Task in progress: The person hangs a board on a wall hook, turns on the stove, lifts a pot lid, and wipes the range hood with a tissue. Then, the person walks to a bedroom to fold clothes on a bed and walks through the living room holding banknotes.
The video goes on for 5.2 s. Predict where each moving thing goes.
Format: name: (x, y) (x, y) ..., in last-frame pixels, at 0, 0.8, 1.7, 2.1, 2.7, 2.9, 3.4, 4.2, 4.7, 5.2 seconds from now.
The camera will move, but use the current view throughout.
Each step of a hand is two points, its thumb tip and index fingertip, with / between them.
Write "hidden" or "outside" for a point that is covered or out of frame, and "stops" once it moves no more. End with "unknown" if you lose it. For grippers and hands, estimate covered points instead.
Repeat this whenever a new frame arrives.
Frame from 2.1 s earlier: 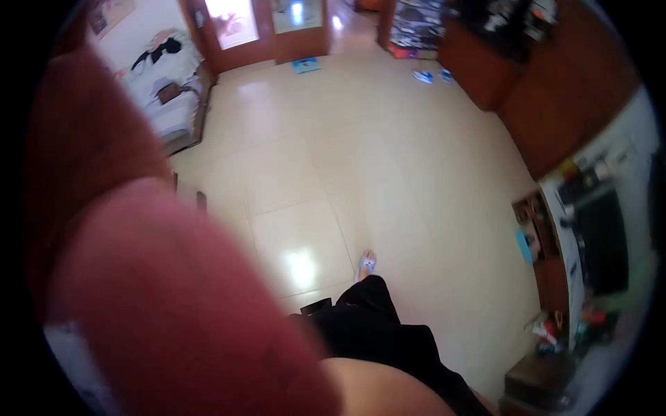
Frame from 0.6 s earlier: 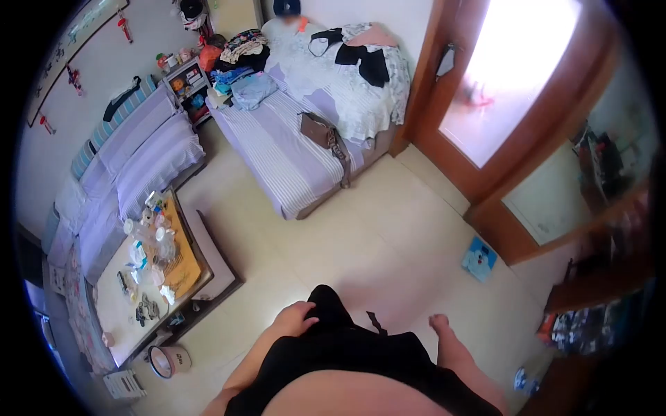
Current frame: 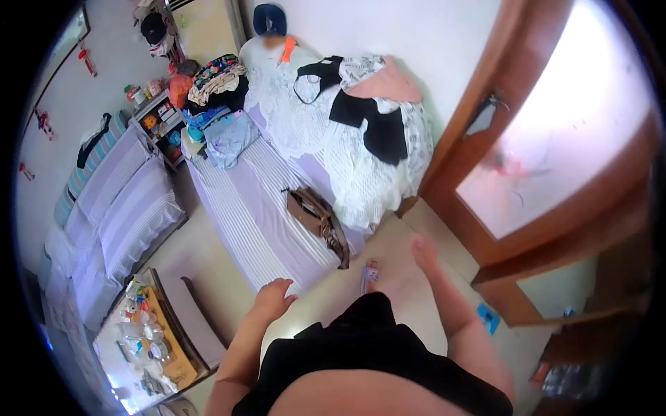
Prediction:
white pants with black lettering: (364, 70) (362, 63) (162, 196) (163, 147) (202, 137) (212, 103) (231, 163) (294, 114) (290, 159) (276, 161)
pink garment: (387, 83) (356, 105) (345, 209) (287, 226) (358, 86) (382, 59) (387, 73) stops
left hand: (295, 297)/(289, 282) (305, 138)/(289, 134) (39, 221)/(40, 213) (82, 84)/(80, 84) (76, 89)/(74, 96) (161, 61)/(174, 58) (184, 84)/(196, 99) (296, 221)/(295, 220) (245, 135)/(264, 131) (290, 174)/(272, 175)
right hand: (413, 244)/(414, 238) (361, 84)/(354, 85) (362, 181)/(364, 186) (306, 208)/(309, 208) (409, 73)/(406, 69) (410, 75)/(415, 77) (256, 162)/(250, 165) (286, 31)/(277, 29) (303, 167)/(295, 150) (290, 154)/(275, 146)

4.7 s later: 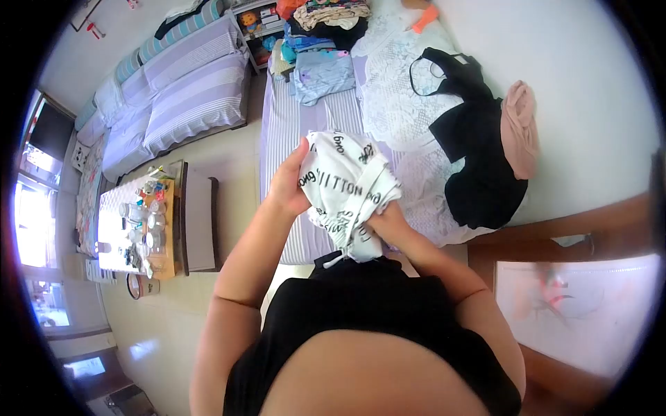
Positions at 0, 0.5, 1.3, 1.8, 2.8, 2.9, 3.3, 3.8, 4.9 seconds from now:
white pants with black lettering: (347, 189) (325, 182) (318, 188) (307, 186) (300, 209) (301, 207) (299, 215) (333, 194) (239, 208)
left hand: (301, 140)/(329, 143) (335, 209)/(316, 193) (274, 179)/(284, 186) (303, 182)/(306, 148) (300, 204)/(298, 198) (302, 202)/(299, 195) (298, 253)/(297, 244) (302, 237)/(307, 224) (187, 203)/(181, 201)
right hand: (353, 213)/(358, 182) (342, 203)/(332, 174) (368, 154)/(353, 146) (322, 199)/(328, 173) (300, 188)/(299, 163) (303, 185)/(301, 168) (273, 325)/(281, 313) (404, 81)/(395, 76) (280, 125)/(306, 114)

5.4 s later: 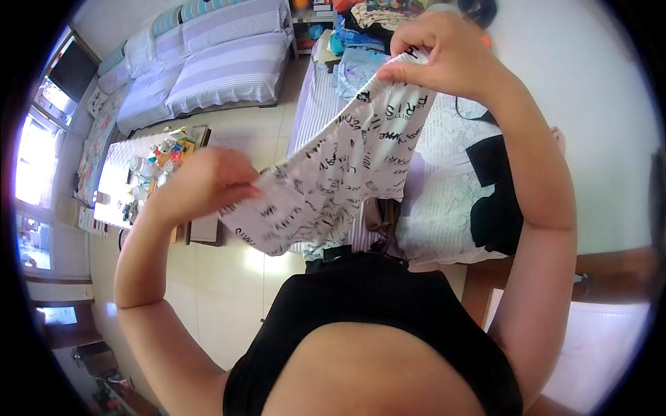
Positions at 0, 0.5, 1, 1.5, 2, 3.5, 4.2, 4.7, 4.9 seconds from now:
white pants with black lettering: (333, 177) (288, 116) (283, 128) (331, 72) (376, 123) stops
pink garment: (558, 138) (558, 138) (558, 138) (550, 163) (521, 127) (398, 185) (392, 181) (400, 146) (398, 155)
left hand: (251, 199)/(249, 180) (107, 66)/(109, 65) (235, 51)/(243, 29) outside (504, 149)/(511, 105) (424, 148)/(433, 159) (368, 161)/(358, 157) (347, 105)/(356, 98) (347, 144)/(353, 139)
right hand: (385, 76)/(405, 58) (395, 21)/(403, 11) (306, 63)/(306, 11) (549, 187)/(560, 179) (547, 103)/(543, 95) (439, 144)/(426, 131) (488, 129)/(486, 134) (500, 112)/(495, 123) (476, 134)/(479, 126)

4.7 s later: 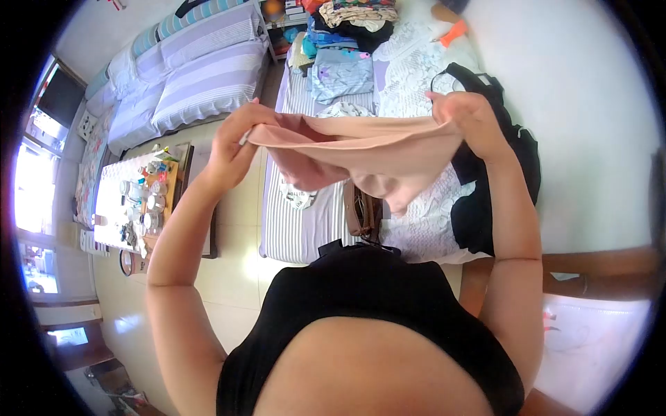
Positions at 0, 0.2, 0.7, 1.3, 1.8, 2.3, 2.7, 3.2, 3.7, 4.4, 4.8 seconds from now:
pink garment: (359, 154) (362, 161) (331, 204) (316, 191) (341, 143) (343, 150) stops
left hand: (266, 134)/(272, 125) (266, 176)/(271, 170) (259, 192)/(256, 160) (325, 186)/(320, 181) (346, 131)/(330, 109) (327, 192)/(313, 177) (339, 215)/(330, 201) (332, 240)/(327, 235) (306, 302)/(298, 296) (216, 361)/(214, 360) (177, 358)/(179, 360)
right hand: (445, 111)/(446, 124) (429, 137)/(432, 126) (407, 166)/(410, 158) (338, 219)/(329, 201) (380, 253)/(363, 247) (376, 260)/(360, 253) (368, 255)/(355, 248) (365, 247)/(355, 250) (364, 216)/(361, 219) (247, 272)/(250, 271) (183, 273)/(189, 270)

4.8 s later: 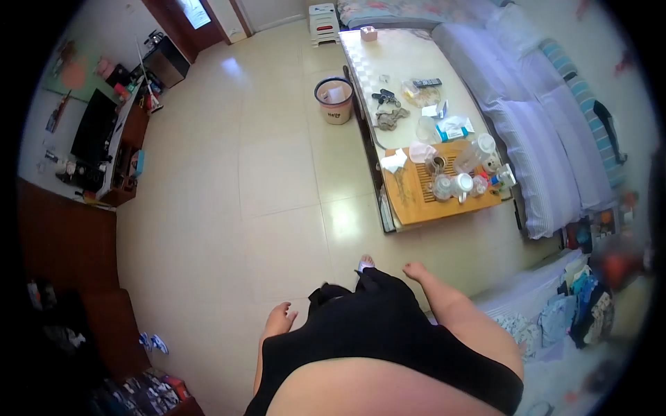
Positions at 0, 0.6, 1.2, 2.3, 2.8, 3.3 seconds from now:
gray cloth: (390, 118) (390, 118) (388, 130) outside outside outside
left hand: (295, 313)/(288, 306) (239, 149)/(237, 147) (278, 88)/(277, 91) (243, 4)/(243, 3) outside outside
right hand: (401, 268)/(405, 270) (367, 137)/(370, 139) (376, 134)/(380, 139) outside outside outside

